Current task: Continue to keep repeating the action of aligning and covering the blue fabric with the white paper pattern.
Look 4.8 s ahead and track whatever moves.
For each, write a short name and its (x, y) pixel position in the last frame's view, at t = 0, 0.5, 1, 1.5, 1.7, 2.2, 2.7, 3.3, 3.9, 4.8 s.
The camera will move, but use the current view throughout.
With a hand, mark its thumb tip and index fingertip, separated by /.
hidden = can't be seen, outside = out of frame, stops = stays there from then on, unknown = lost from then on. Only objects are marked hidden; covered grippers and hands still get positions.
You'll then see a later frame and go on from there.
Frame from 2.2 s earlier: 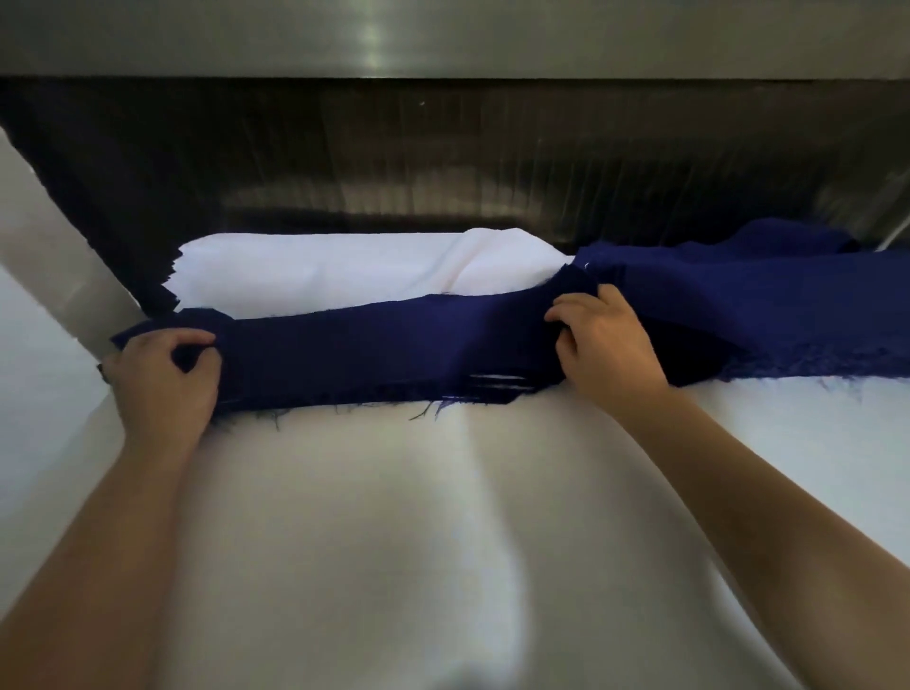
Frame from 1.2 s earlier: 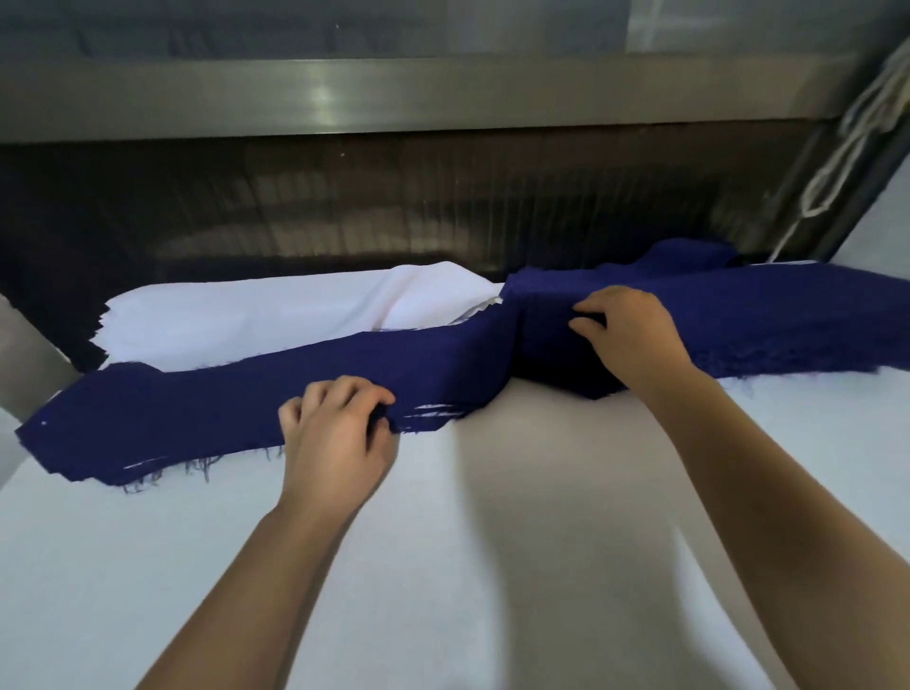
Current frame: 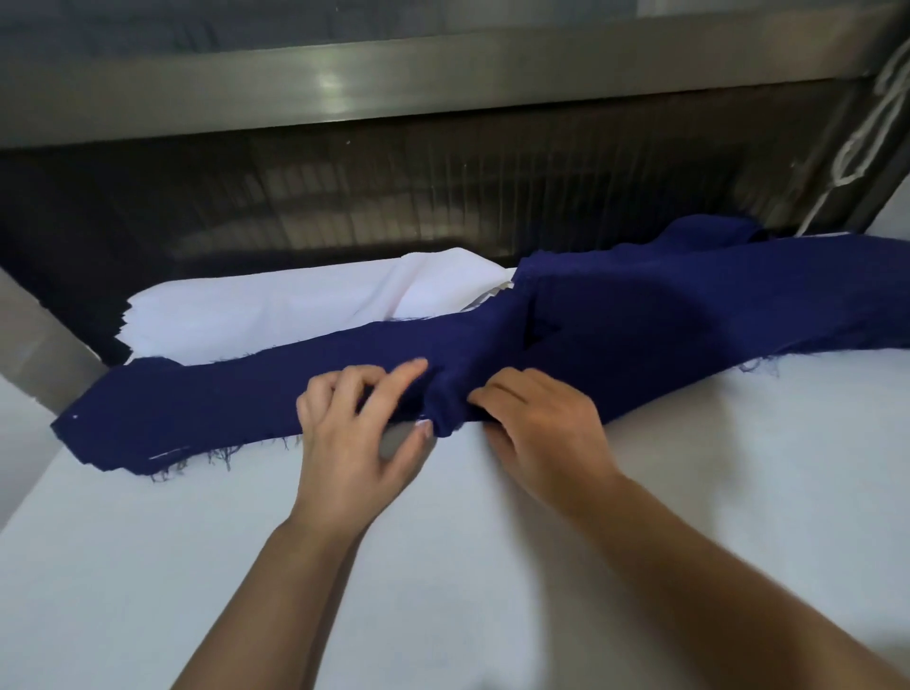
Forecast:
blue fabric collar piece: (682, 320) (648, 335) (627, 356) (511, 430) (486, 449) (471, 497) stops
white paper collar pattern: (316, 300) (316, 300) (316, 300) (316, 300) (316, 300) (316, 300) (316, 300) (318, 301) (335, 298) (403, 372)
left hand: (430, 416)/(417, 357) (429, 445)/(451, 444) (440, 449)/(452, 417) (307, 479)/(324, 458) (276, 478)/(299, 453) (247, 432)/(269, 414) (257, 341)/(251, 321) (272, 348)/(254, 313) (259, 324)/(259, 317) (318, 334)/(306, 348)
right hand: (494, 403)/(480, 404) (456, 470)/(464, 453) (529, 396)/(518, 374) (525, 401)/(527, 399) (523, 408)/(528, 404) (494, 370)/(484, 364) (432, 304)/(425, 271) (429, 303)/(420, 278) (455, 274)/(439, 270) (583, 357)/(558, 356)

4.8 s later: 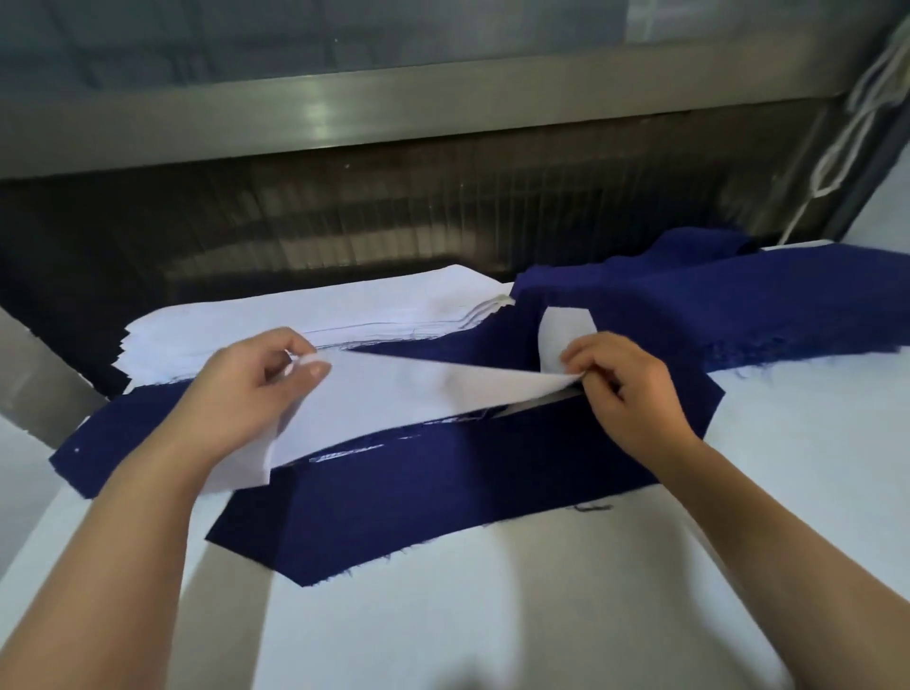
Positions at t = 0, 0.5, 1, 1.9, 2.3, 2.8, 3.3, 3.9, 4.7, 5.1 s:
white paper collar pattern: (412, 393) (426, 481) (460, 487) (454, 496) (457, 488) (460, 515) (457, 512) (459, 506) (451, 506) (451, 506)
left hand: (328, 359)/(316, 374) (321, 465)/(318, 483) (317, 495)/(330, 477) (272, 500)/(276, 467) (269, 488)/(272, 462) (284, 517)/(290, 494) (283, 525)/(296, 499) (268, 510)/(285, 481) (239, 392)/(246, 372) (257, 325)/(247, 318)
right hand: (587, 372)/(564, 372) (605, 434)/(582, 446) (637, 424)/(637, 407) (637, 434)/(615, 430) (675, 442)/(622, 434) (681, 454)/(632, 453) (680, 457)/(630, 444) (672, 462)/(629, 452) (475, 320)/(460, 290) (430, 309)/(445, 281)

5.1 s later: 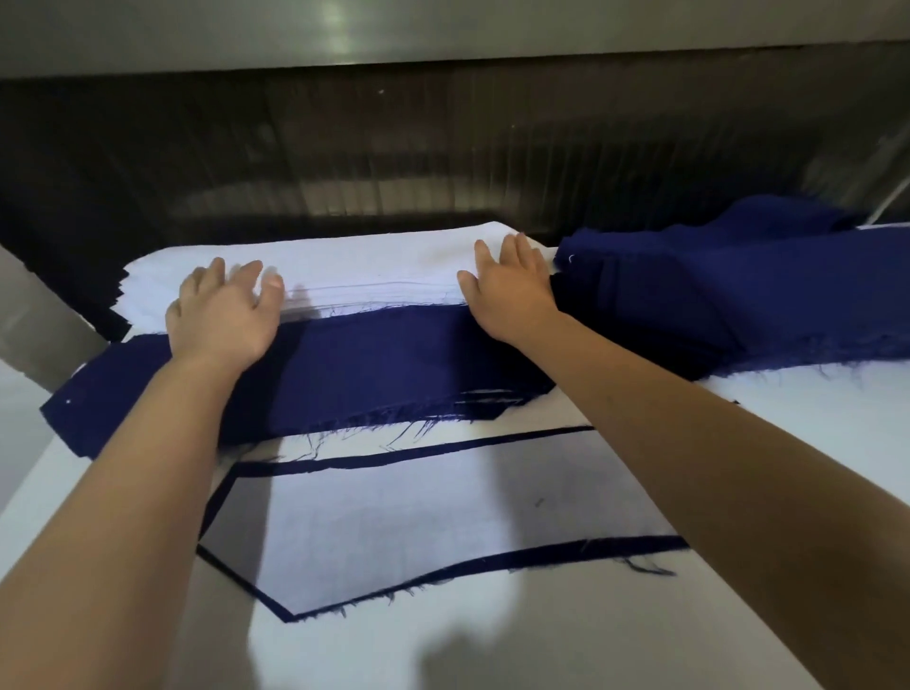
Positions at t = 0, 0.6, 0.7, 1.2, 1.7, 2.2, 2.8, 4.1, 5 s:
white paper collar pattern: (341, 265) (362, 265) (377, 272) (451, 404) (488, 489) (503, 493) (501, 485) (488, 483) (488, 483)
blue fabric collar piece: (782, 282) (782, 282) (782, 282) (782, 282) (782, 282) (782, 282) (782, 282) (782, 282) (818, 271)
left hand: (271, 274)/(259, 266) (239, 304)/(238, 287) (229, 308)/(238, 302) (261, 452)/(296, 423) (243, 545)/(279, 520) (221, 559)/(286, 538) (258, 542)/(289, 536) (359, 391)/(369, 383) (445, 376)/(453, 356)
right hand: (467, 270)/(484, 238) (510, 234)/(499, 232) (522, 248)/(515, 241) (669, 389)/(650, 385) (753, 468)/(711, 463) (750, 440)/(715, 437) (751, 461)/(720, 440) (627, 306)/(632, 257) (672, 265)/(667, 295)

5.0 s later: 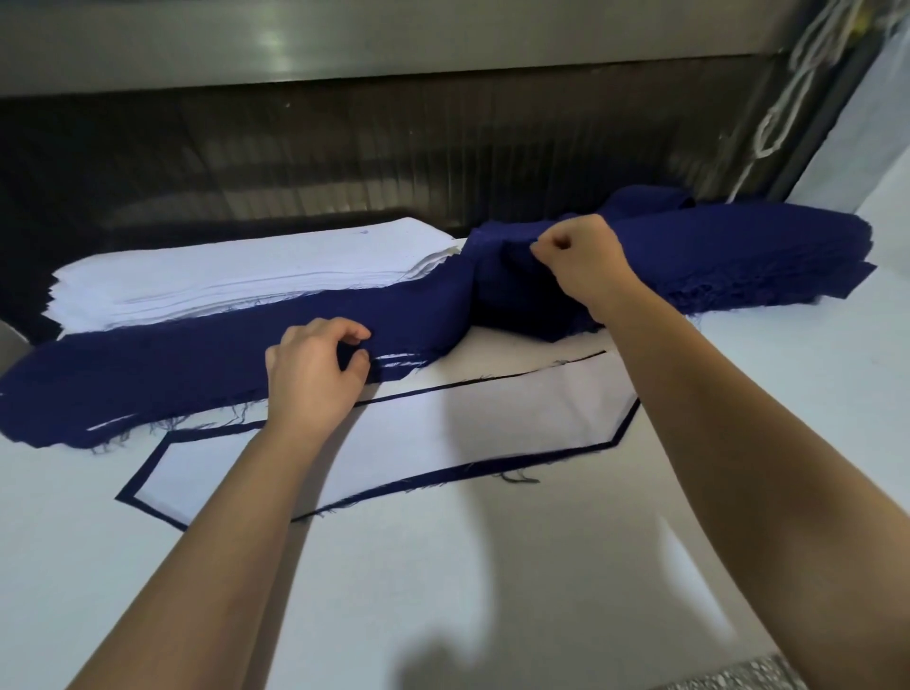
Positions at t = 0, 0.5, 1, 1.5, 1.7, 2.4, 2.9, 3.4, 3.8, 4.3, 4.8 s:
blue fabric collar piece: (675, 245) (677, 243) (674, 238) (638, 251) (607, 254) (452, 330) (408, 414) (405, 439) stops
left hand: (355, 346)/(362, 329) (362, 343)/(370, 324) (376, 169)/(434, 152) (425, 264)/(428, 258) (387, 273)/(384, 254) (219, 397)/(235, 366) (174, 453)/(178, 435) (154, 461)/(165, 439) (155, 462)/(165, 445) (165, 479)/(137, 440) (165, 468)/(127, 396)
right hand: (535, 240)/(533, 264) (533, 234)/(534, 246) (446, 201)/(447, 202) (530, 319)/(516, 293) (561, 303)/(559, 279) (593, 310)/(619, 269) (606, 372)/(591, 353) (596, 410)/(589, 390) (606, 411)/(596, 406) (598, 401)/(623, 356) (596, 397)/(613, 351)

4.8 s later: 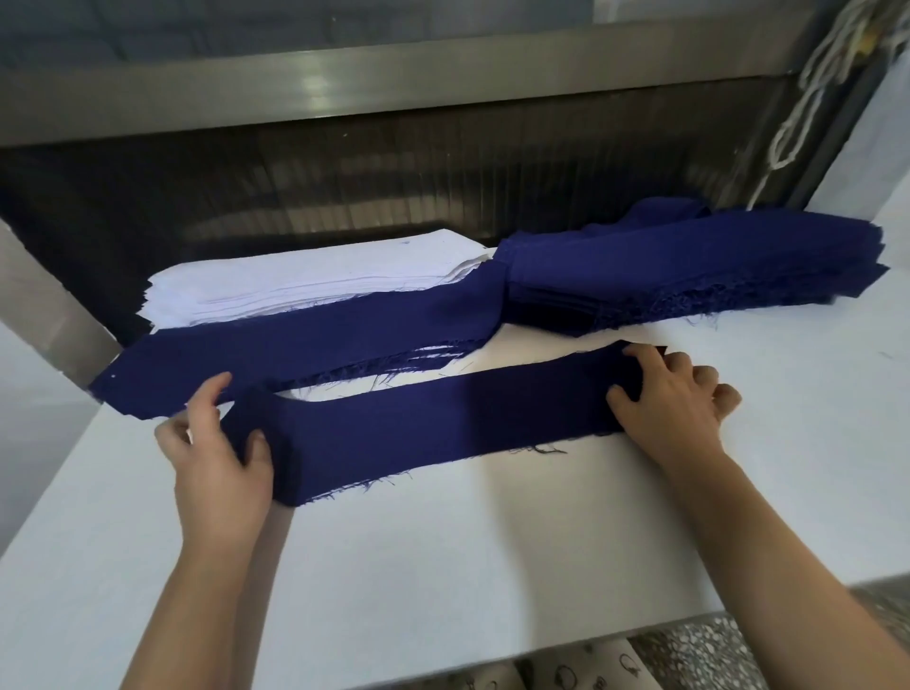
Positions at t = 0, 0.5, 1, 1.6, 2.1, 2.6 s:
blue fabric collar piece: (448, 418) (443, 419) (422, 383) (341, 321) (319, 334) (314, 334)
left hand: (250, 435)/(224, 373) (270, 451)/(295, 408) (252, 421)/(268, 384) (189, 346)/(181, 313) (172, 360)/(171, 327) (215, 345)/(222, 336)
right hand: (617, 385)/(633, 345) (616, 386)/(589, 373) (629, 363)/(605, 357) (518, 315)/(501, 312) (481, 309)/(467, 306) (475, 315)/(466, 305)

